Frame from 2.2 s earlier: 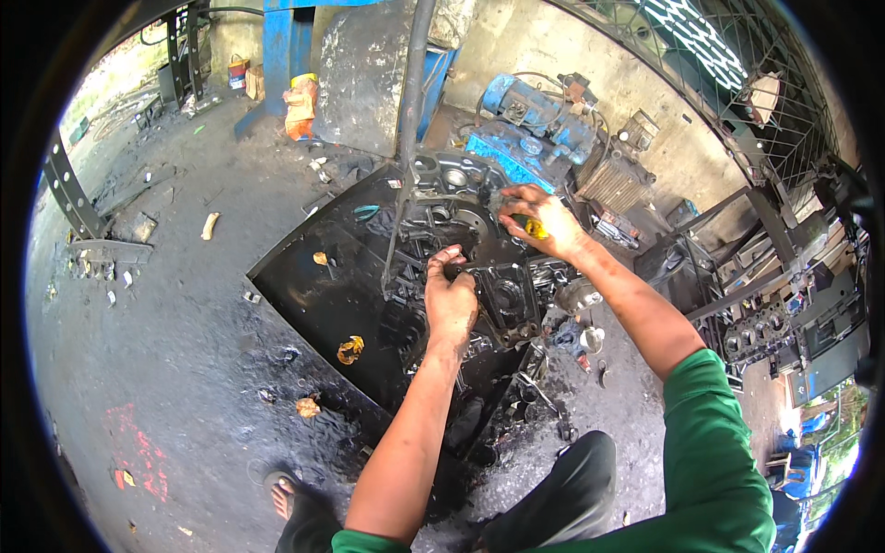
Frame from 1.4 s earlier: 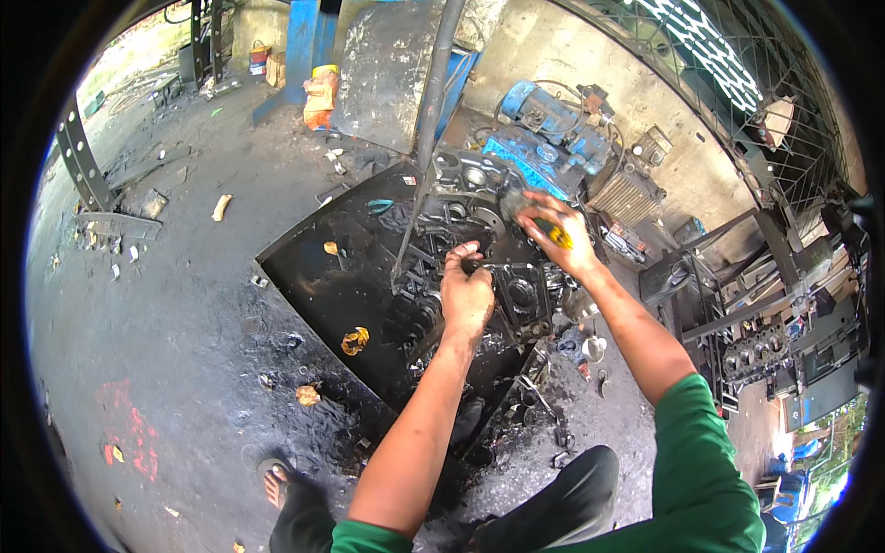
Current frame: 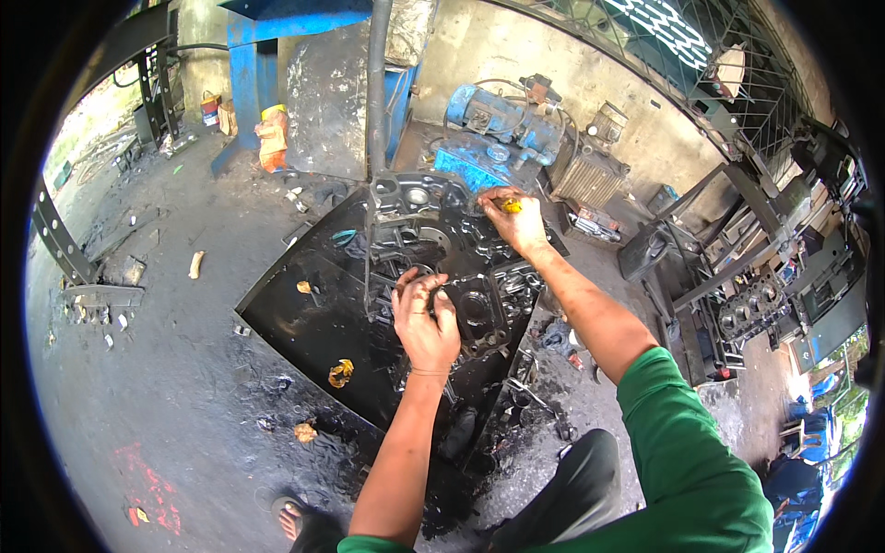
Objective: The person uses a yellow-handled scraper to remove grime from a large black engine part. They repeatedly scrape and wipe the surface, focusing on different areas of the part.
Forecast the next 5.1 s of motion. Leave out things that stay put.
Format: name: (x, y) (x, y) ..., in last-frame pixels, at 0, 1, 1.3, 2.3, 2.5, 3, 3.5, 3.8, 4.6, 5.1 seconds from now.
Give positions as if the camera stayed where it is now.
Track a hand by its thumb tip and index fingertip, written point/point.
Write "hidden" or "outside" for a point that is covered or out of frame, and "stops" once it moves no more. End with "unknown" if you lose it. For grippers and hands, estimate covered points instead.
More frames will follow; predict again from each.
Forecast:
yellow-handled scraper brush: (501, 205) (497, 196) (488, 185) (499, 175) (489, 181) (493, 203) (506, 201) (509, 194) (485, 200) (495, 191)
right hand: (490, 210)/(491, 204) (487, 209)/(488, 200) (489, 197)/(493, 184) (484, 180)/(503, 179) (476, 180)/(488, 178) (477, 209)/(473, 201) (493, 211)/(488, 202) (491, 198)/(496, 192) (470, 202)/(469, 193) (479, 195)/(476, 181)

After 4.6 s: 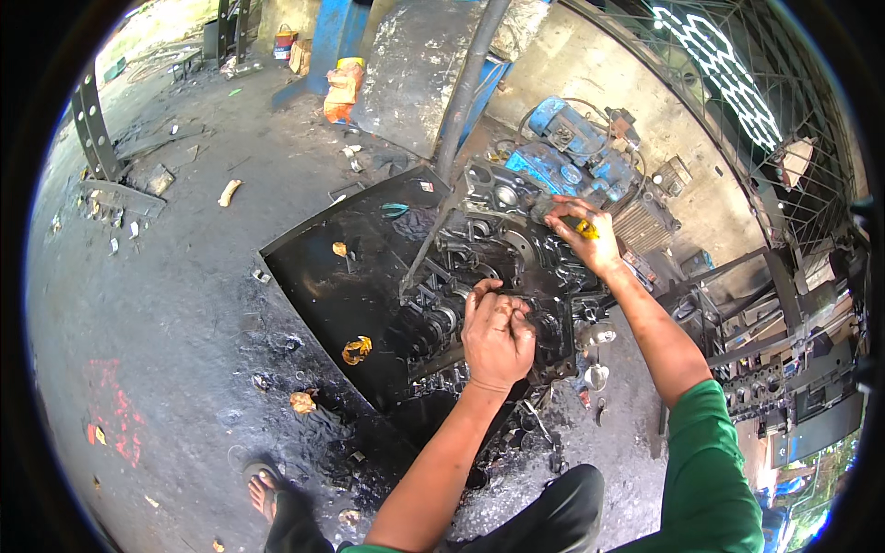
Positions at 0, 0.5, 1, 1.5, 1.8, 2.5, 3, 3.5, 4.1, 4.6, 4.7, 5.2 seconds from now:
yellow-handled scraper brush: (568, 221) (579, 215) (552, 182) (514, 151) (515, 159) (511, 159) (545, 161) (551, 182) (523, 177) (533, 183) (528, 163) (530, 153)
right hand: (553, 218)/(554, 209) (562, 214)/(564, 200) (526, 190)/(534, 181) (510, 172)/(511, 159) (515, 178)/(511, 163) (515, 181)/(529, 173) (533, 186)/(539, 179) (529, 186)/(537, 179) (507, 192)/(510, 182) (514, 192)/(528, 187) (512, 182)/(530, 181) (512, 162)/(532, 166)

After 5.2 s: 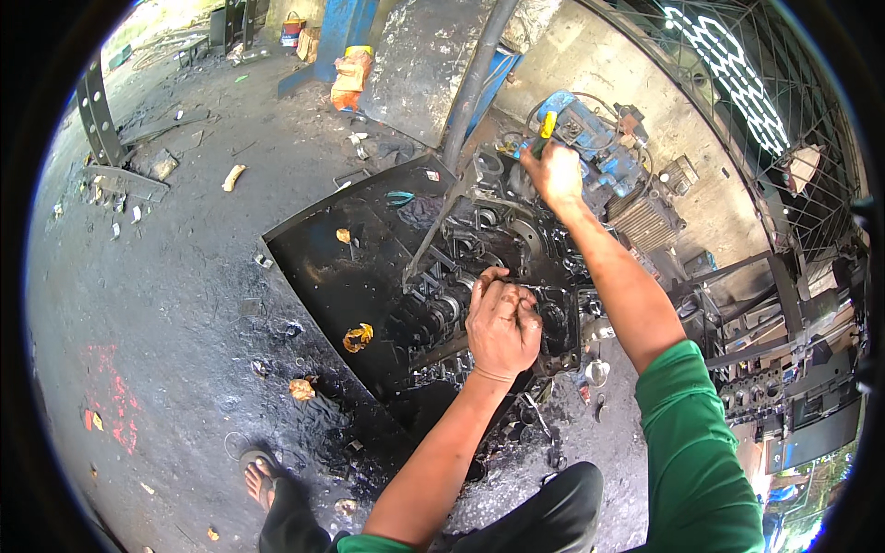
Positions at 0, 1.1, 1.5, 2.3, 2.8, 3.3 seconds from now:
yellow-handled scraper brush: (539, 144) (510, 180) (564, 204) (410, 412) (464, 410) (554, 201)
left hand: (523, 304)/(527, 302) (522, 304)/(524, 300) (523, 305)/(526, 300) (502, 292)/(507, 292) (510, 296)/(506, 293) (511, 305)/(518, 303)
right hand: (520, 151)/(541, 157) (497, 195)/(498, 187) (557, 217)/(556, 207) (405, 410)/(405, 405) (456, 406)/(454, 399) (544, 216)/(542, 201)

